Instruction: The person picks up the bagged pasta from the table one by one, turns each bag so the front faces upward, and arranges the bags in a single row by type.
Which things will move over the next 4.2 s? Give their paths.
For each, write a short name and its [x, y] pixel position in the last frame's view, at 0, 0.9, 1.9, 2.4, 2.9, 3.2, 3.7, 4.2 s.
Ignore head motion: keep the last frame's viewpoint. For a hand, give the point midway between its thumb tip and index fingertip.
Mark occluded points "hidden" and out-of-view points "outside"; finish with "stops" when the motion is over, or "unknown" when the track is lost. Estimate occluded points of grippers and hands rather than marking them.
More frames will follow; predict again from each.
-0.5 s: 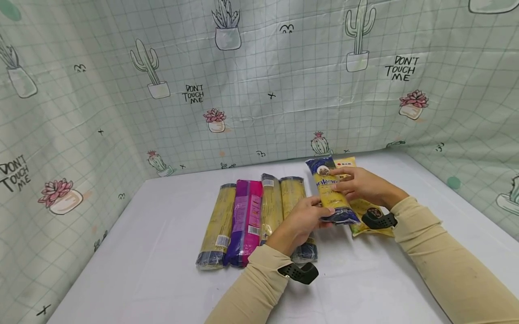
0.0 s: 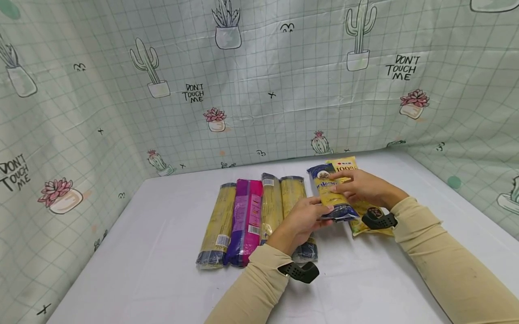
left hand: [335, 202] [331, 203] [339, 211] [340, 215] [337, 209] [327, 200] [321, 209] [308, 212]
right hand: [329, 182] [331, 185] [331, 185] [332, 187] [333, 185] [334, 183] [326, 182] [319, 187]

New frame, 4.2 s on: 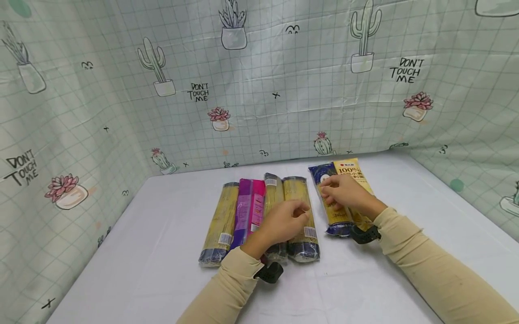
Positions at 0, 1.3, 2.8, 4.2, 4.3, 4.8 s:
clear La Sicilia spaghetti bag with navy ends: [299, 214] [300, 214] [300, 212] [305, 205] [306, 203] [309, 197]
left hand: [311, 212] [304, 242] [306, 235] [312, 217] [312, 214] [315, 205]
right hand: [322, 187] [306, 200] [309, 196] [313, 192] [313, 190] [316, 183]

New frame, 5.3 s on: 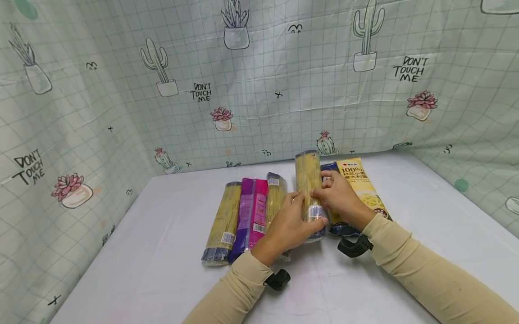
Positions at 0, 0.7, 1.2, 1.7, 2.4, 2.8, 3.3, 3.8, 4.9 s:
clear La Sicilia spaghetti bag with navy ends: [311, 193] [309, 183] [306, 181] [306, 181] [309, 181] [310, 181] [309, 183] stops
left hand: [318, 205] [309, 195] [305, 192] [301, 191] [299, 190] [305, 191] [308, 200] [313, 205] [309, 201]
right hand: [317, 181] [321, 174] [318, 175] [318, 175] [316, 176] [316, 176] [316, 176] [315, 176] [319, 170]

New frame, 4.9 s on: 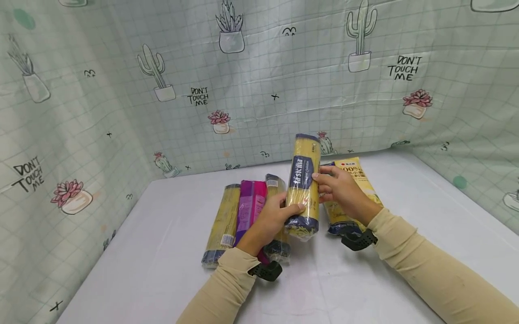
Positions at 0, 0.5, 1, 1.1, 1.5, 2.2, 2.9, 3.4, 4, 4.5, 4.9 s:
clear La Sicilia spaghetti bag with navy ends: [304, 185] [306, 186] [310, 186] [310, 185] [311, 187] [310, 186] [307, 187] [307, 187] [308, 187] [312, 190] [314, 192]
left hand: [306, 202] [308, 204] [313, 205] [314, 205] [317, 206] [317, 204] [314, 201] [313, 199] [313, 199] [317, 204] [320, 208]

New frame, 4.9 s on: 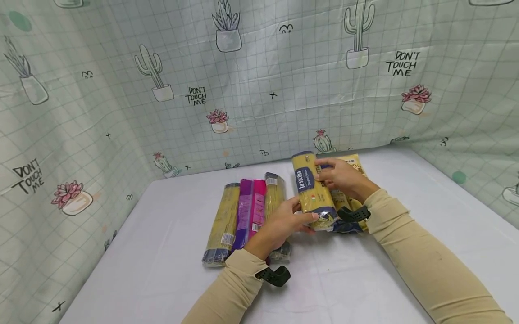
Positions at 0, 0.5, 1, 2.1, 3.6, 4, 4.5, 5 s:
clear La Sicilia spaghetti bag with navy ends: [312, 190] [310, 192] [311, 195] [310, 197] [310, 201] stops
left hand: [319, 206] [317, 206] [316, 209] [317, 213] [297, 203] [283, 204] [270, 201] [271, 199]
right hand: [316, 168] [315, 175] [315, 179] [317, 181] [304, 177] [290, 189] [285, 198] [284, 200]

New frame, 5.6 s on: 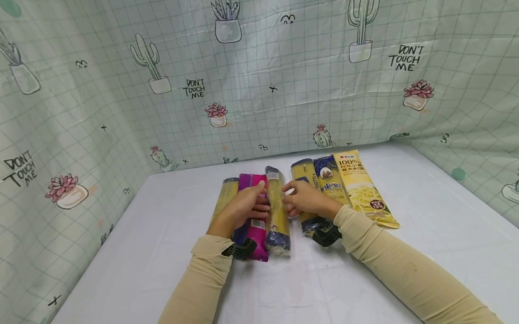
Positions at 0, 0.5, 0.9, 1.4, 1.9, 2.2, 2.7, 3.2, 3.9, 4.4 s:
clear La Sicilia spaghetti bag with navy ends: [277, 209] [280, 208] [282, 207] [284, 206] [285, 202] [285, 194] [292, 180] [295, 177] [301, 178] [306, 181]
left hand: [268, 186] [271, 182] [277, 183] [276, 184] [277, 186] [275, 185] [290, 193] stops
right hand: [284, 194] [282, 194] [285, 195] [289, 193] [292, 188] [296, 181] [306, 169] [307, 167] [313, 157] [312, 158]

